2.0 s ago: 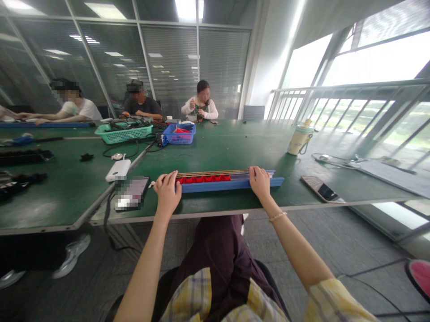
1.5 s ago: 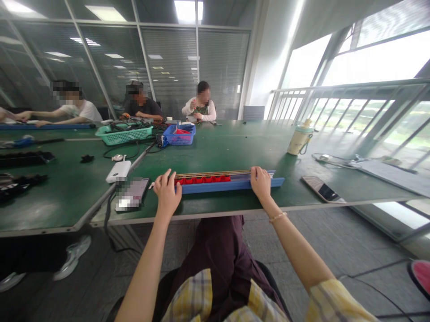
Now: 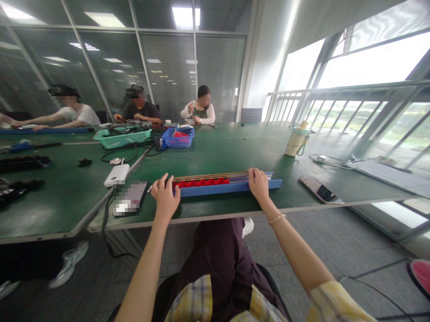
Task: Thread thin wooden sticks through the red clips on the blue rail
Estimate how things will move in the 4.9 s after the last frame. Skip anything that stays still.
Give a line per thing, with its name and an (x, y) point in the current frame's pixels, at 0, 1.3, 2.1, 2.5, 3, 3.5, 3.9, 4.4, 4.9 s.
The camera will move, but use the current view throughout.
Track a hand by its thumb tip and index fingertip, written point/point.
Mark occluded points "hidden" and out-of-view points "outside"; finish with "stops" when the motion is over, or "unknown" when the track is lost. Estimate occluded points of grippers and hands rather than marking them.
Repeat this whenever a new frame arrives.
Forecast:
thin wooden stick: (212, 174) (216, 173) (224, 170) (228, 170) (228, 170) (225, 166) (221, 168) (220, 173) (219, 173)
right hand: (251, 171)/(248, 172) (253, 171)/(249, 171) (264, 170)/(260, 169) (260, 171)/(256, 172) (259, 172)/(256, 172) (256, 168)/(251, 167) (250, 169)/(245, 168) (253, 173)/(246, 175) (252, 173)/(246, 174)

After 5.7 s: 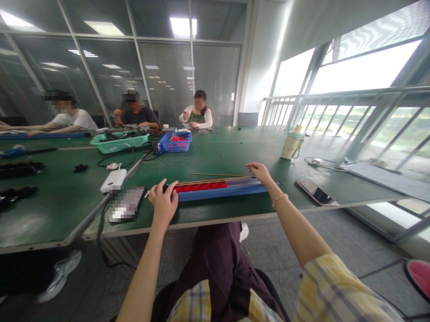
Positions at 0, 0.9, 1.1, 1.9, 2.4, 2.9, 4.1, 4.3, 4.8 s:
thin wooden stick: (209, 180) (210, 180) (210, 178) (220, 174) (226, 165) (223, 171) (221, 174) stops
right hand: (250, 168)/(245, 167) (243, 176)/(246, 179) (244, 173)/(247, 177) (257, 159)/(257, 167) (261, 158)/(259, 166) (247, 166)/(249, 172) (250, 176)/(245, 177) stops

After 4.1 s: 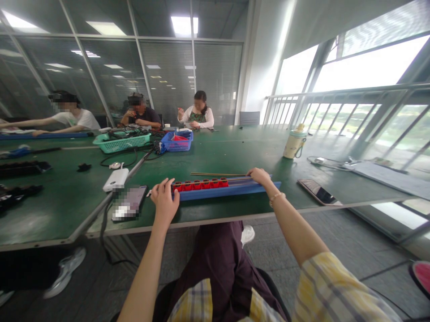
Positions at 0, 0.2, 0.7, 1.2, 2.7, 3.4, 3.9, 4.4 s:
thin wooden stick: (210, 181) (210, 181) (210, 181) (210, 181) (214, 176) (220, 172) stops

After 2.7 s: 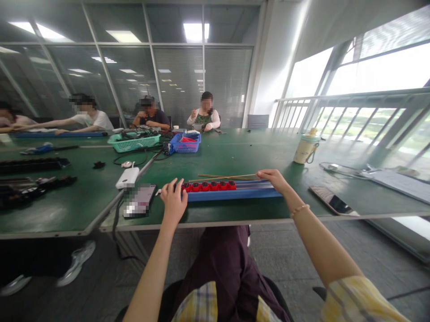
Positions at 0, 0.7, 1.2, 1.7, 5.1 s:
right hand: (258, 174)/(257, 176) (258, 173)/(256, 176) (253, 178)/(255, 179) (255, 180)/(252, 180) (253, 182)/(253, 183)

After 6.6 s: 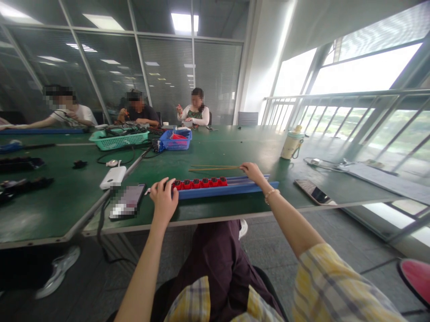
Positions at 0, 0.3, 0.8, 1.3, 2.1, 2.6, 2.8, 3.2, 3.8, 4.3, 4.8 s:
thin wooden stick: (218, 169) (222, 166) (213, 171) (207, 177) (208, 179) stops
thin wooden stick: (219, 167) (224, 163) (216, 166) (208, 177) (208, 178) (208, 174) stops
thin wooden stick: (220, 165) (224, 161) (219, 159) (209, 169) (209, 170) (210, 166) stops
right hand: (241, 168)/(240, 170) (246, 164)/(243, 165) (251, 176)/(247, 181) (245, 178)/(242, 184) (244, 178)/(243, 184) (245, 178)/(243, 183) (245, 178)/(242, 183) stops

